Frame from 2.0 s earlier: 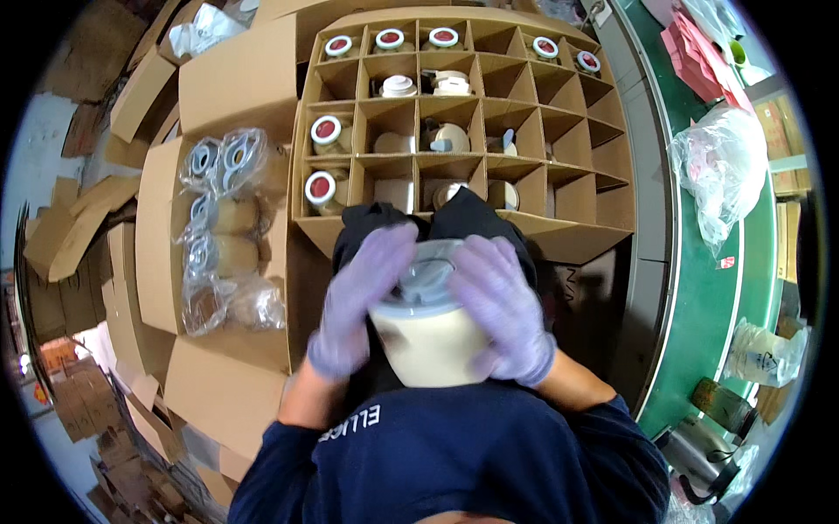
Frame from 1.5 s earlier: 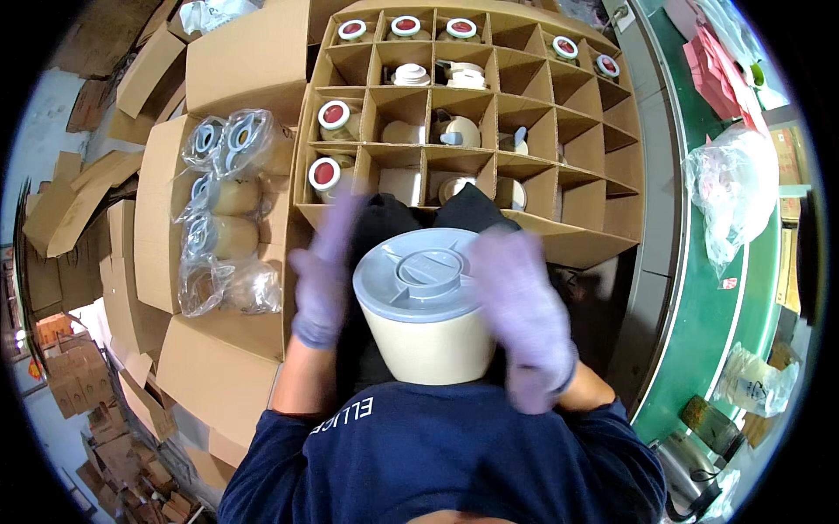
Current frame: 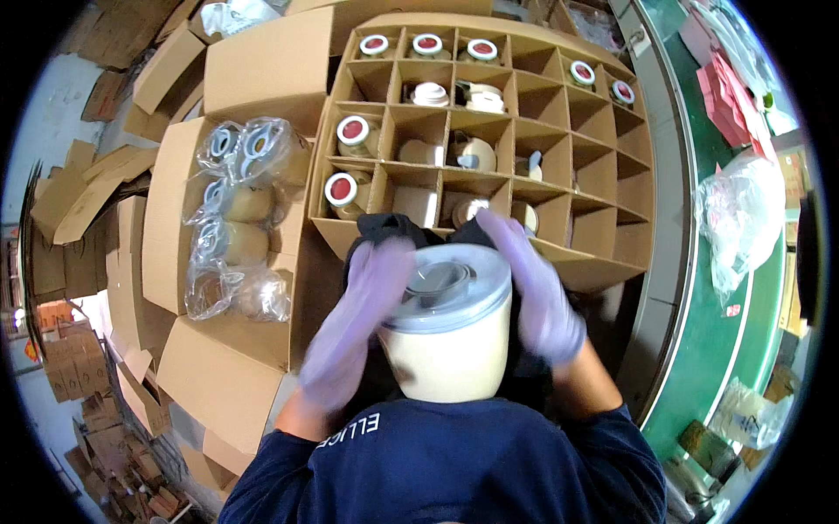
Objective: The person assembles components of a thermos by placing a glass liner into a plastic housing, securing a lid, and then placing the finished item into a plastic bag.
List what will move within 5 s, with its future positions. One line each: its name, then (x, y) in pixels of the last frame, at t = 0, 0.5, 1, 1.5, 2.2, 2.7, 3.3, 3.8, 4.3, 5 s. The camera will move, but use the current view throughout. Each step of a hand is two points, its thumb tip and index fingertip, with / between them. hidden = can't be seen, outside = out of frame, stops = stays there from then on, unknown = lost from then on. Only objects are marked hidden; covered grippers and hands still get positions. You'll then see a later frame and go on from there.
cream plastic thermos housing: (448, 358) (448, 358) (448, 358) (448, 358) (448, 358) (448, 358) (448, 358) (488, 348) (547, 372) (551, 401)
blue-grey round base cap: (443, 283) (380, 150) (350, 177) (359, 160) (351, 176) stops
silver glass liner: (480, 52) (480, 52) (480, 52) (487, 55) (416, 68) (581, 276) (539, 232) (514, 306) (494, 354) (530, 387)
left hand: (356, 264)/(368, 223) (366, 157)/(367, 124) (332, 175)/(302, 155) (381, 177)/(360, 138) (382, 118)/outside (554, 318)/(665, 149) (379, 417)/(319, 288) (412, 472)/(352, 357) (492, 445)/(511, 438) (507, 495)/(534, 496)
right hand: (503, 308)/(479, 231) (446, 165)/(423, 133) (503, 41)/(513, 29) (485, 60)/(493, 46) (651, 114)/(627, 29) (592, 161)/(494, 125) (603, 180)/(546, 129) (560, 337)/(563, 299) (569, 323)/(546, 297) (565, 340)/(547, 309)

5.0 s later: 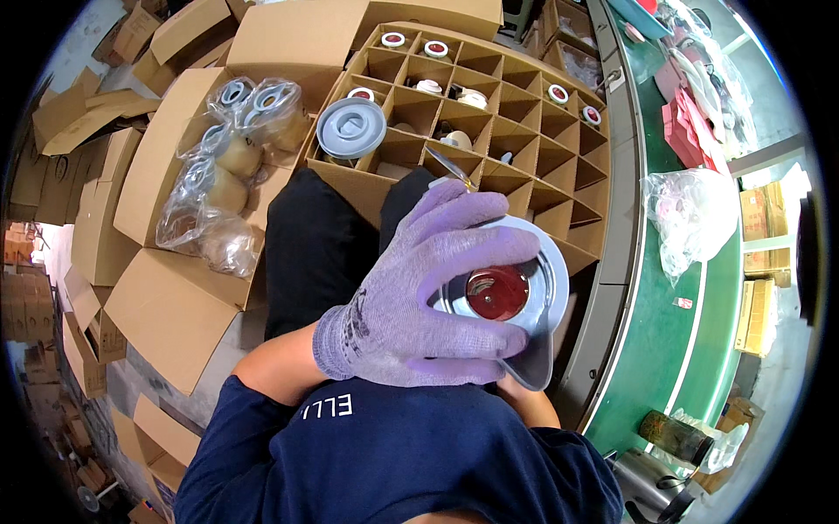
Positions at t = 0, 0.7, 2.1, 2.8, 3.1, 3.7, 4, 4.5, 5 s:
cream plastic thermos housing: (518, 295) (417, 287) (427, 249) stops
blue-grey round base cap: (351, 127) (351, 127) (419, 207) (422, 202) (429, 198) (439, 203) (431, 206) stops
silver glass liner: (496, 292) (406, 234) hidden hidden hidden hidden hidden hidden hidden
left hand: (488, 371)/(524, 337) (348, 323)/(366, 294) (371, 192)/(398, 181) (377, 182)/(394, 161) (378, 187)/(392, 145) (403, 221)/(435, 167) (390, 209)/(420, 169) (397, 223)/(424, 173) (401, 209)/(442, 168)
right hand: (521, 296)/(505, 270) (401, 248)/(420, 228) (445, 333)/(413, 250) (473, 237)/(450, 178) (492, 213)/(446, 175) (466, 226)/(459, 171) (442, 233)/(453, 172) (446, 229)/(457, 165) (452, 258)/(443, 205)

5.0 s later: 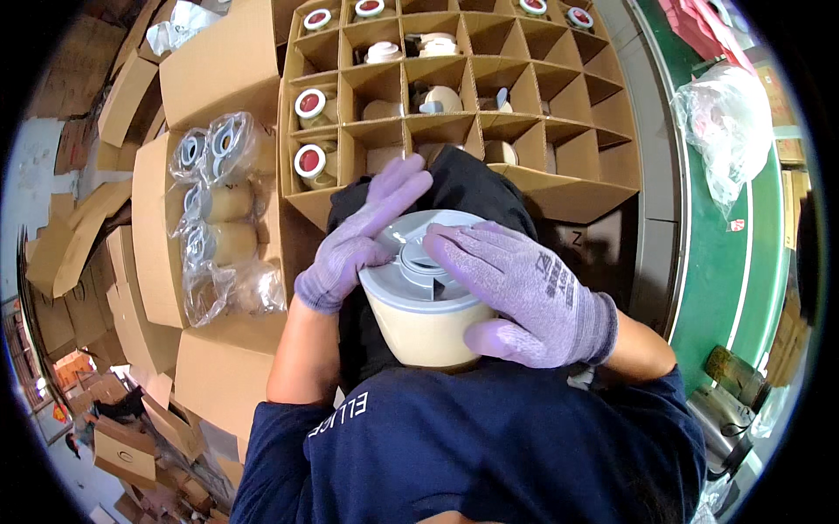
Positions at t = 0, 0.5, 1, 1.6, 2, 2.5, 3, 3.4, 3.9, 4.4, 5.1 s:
cream plastic thermos housing: (426, 334) (426, 334) (426, 334) (426, 334) (438, 356) (449, 375) (404, 326) (397, 289) (403, 268) (400, 282) (418, 274)
blue-grey round base cap: (427, 258) (423, 264) (426, 272) (441, 277) (470, 347) (507, 299) (407, 254) (366, 229) hidden hidden hidden
cream thermos lid with blue lever: (501, 153) (501, 153) (501, 153) (501, 153) (501, 153) (501, 153) (501, 153) (509, 168) (533, 219) (432, 298) (463, 285)
left hand: (394, 257)/(427, 174) (377, 275)/(413, 181) (380, 269)/(414, 193) (391, 272)/(421, 194) (474, 274)/(483, 257) (383, 362)/(383, 345) (448, 414)/(474, 403) (409, 376)/(417, 369) (363, 300)/(349, 281) (429, 342)/(411, 314) (442, 348)/(429, 314)
right hand: (470, 311)/(441, 247) (453, 293)/(430, 220) (458, 272)/(430, 207) (478, 259)/(444, 218) (500, 391)/(483, 361) (505, 315)/(519, 313) (397, 258)/(418, 251) (488, 155)/(486, 150) (587, 237)/(544, 160) (473, 324)/(383, 240) (444, 324)/(445, 209)

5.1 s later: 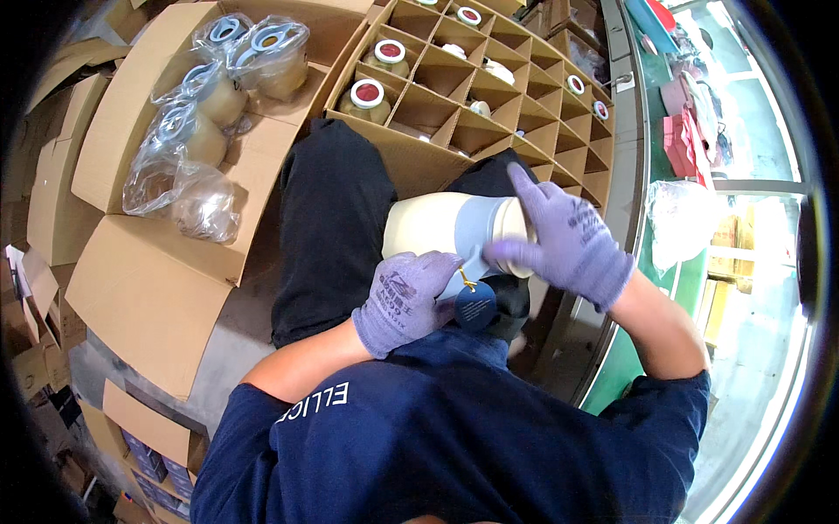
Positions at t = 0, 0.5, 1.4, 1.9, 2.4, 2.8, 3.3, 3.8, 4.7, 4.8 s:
cream plastic thermos housing: (439, 229) (440, 239) (439, 238) (437, 236) (436, 240) (441, 238) (450, 227) (458, 255) stops
blue-grey round base cap: hidden hidden hidden hidden hidden hidden (477, 168) (507, 180) stops
cream thermos lid with blue lever: (514, 236) (519, 246) (526, 253) (533, 260) (523, 275) (531, 270) hidden hidden hidden (456, 355)
clear plastic bag: (186, 196) (186, 196) (186, 196) (186, 196) (186, 196) (186, 196) (186, 196) (173, 142) (476, 69) (477, 112)
left hand: (451, 301)/(459, 261) (459, 315)/(467, 281) (465, 295)/(455, 268) (467, 296)/(458, 268) (456, 292)/(452, 263) (471, 298)/(464, 276) (494, 330)/(516, 311) (199, 117)/(188, 123) (390, 66)/(387, 51) (411, 102)/(415, 88)
right hand: (493, 262)/(516, 176) (492, 287)/(538, 204) (538, 265)/(553, 190) (530, 302)/(520, 210) (521, 314)/(506, 268) (503, 307)/(535, 224) (567, 213)/(569, 186) (623, 166)/(611, 146) (565, 139)/(576, 123) (550, 168)/(547, 146)

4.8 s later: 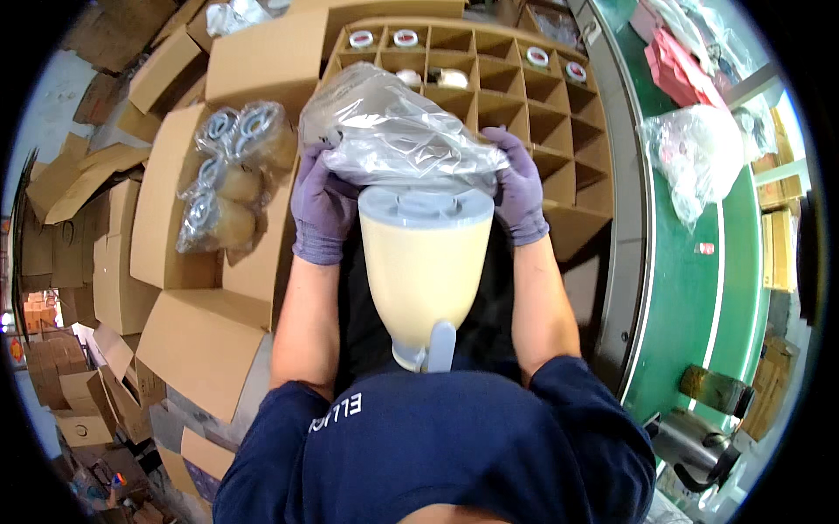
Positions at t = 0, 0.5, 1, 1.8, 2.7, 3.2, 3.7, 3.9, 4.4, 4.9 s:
cream plastic thermos housing: (425, 278) (425, 278) (425, 278) (425, 278) (405, 278) hidden hidden hidden hidden hidden
clear plastic bag: (396, 134) (425, 146) (415, 174) (399, 175) (386, 262) hidden hidden hidden hidden hidden
cream plastic thermos housing: (223, 223) (223, 223) (223, 223) (223, 223) (223, 223) (223, 223) (223, 223) (228, 238) (234, 243) (134, 348)
clear plastic bag: (212, 223) (212, 223) (212, 223) (212, 223) (212, 223) (212, 223) (212, 223) (213, 245) (224, 251) (219, 238)
left hand: (329, 153)/(331, 139) (364, 262)/(353, 238) (366, 224)/(346, 200) (379, 299)/(372, 244) (210, 382)/(192, 370) (283, 292)/(275, 271) (248, 252)/(215, 242) (221, 244)/(216, 237) (221, 235)/(220, 233) (156, 402)/(146, 405)
right hand: (491, 155)/(485, 134) (505, 222)/(522, 210) (392, 323)/(388, 301) (421, 271)/(424, 262) (405, 291)/(419, 248) (792, 248)/(795, 254) (676, 141)/(679, 120) (593, 123)/(585, 99) (469, 109)/(452, 90) (231, 224)/(215, 206)

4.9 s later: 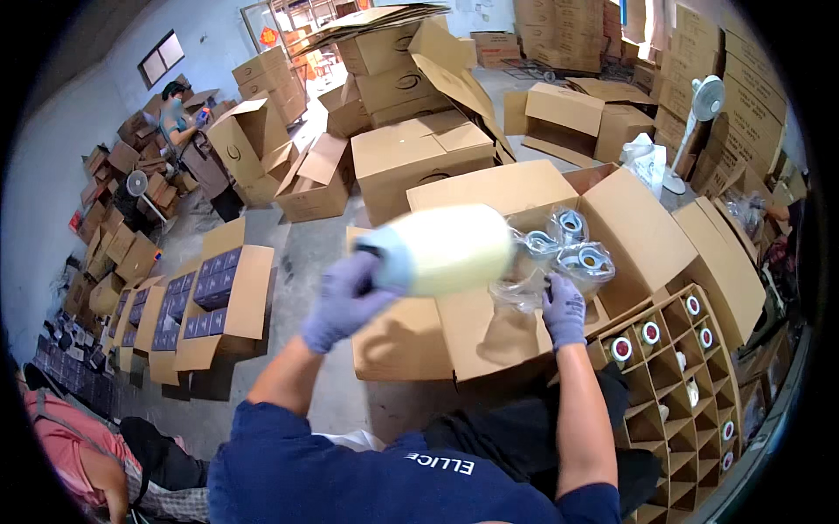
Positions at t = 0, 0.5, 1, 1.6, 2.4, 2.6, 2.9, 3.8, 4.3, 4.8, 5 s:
cream plastic thermos housing: (439, 252) (598, 451) (587, 470) (592, 462) (592, 462) (592, 462) (595, 424) (613, 454) stops
clear plastic bag: (522, 286) (517, 313) stops
blue-grey round base cap: hidden (652, 418) (627, 445) (629, 442) (643, 449) (637, 427) (631, 411) (693, 376) (668, 443) (694, 452) (694, 452)
silver glass liner: (649, 334) (649, 334) (649, 334) (649, 334) (649, 334) (649, 334) (649, 334) (649, 334) (646, 336) (711, 326) (701, 368)
left hand: (394, 287)/(379, 270) (512, 478)/(521, 471) (634, 410)/(632, 424) (644, 443)/(658, 431) (631, 471)/(664, 434) (651, 414)/(671, 371) (641, 437)/(674, 393) (679, 368)/(677, 365) (640, 350)/(654, 323) (706, 293)/(715, 275) (712, 325)/(723, 301)
right hand: (544, 297)/(553, 276) (658, 435)/(660, 431) (629, 467)/(642, 453) (638, 455)/(669, 429) (664, 443)/(672, 409) (678, 423)/(681, 393) (684, 424)/(677, 390) (666, 416)/(680, 397) (660, 442)/(676, 437) (673, 423)/(701, 411) (690, 410)/(704, 395)

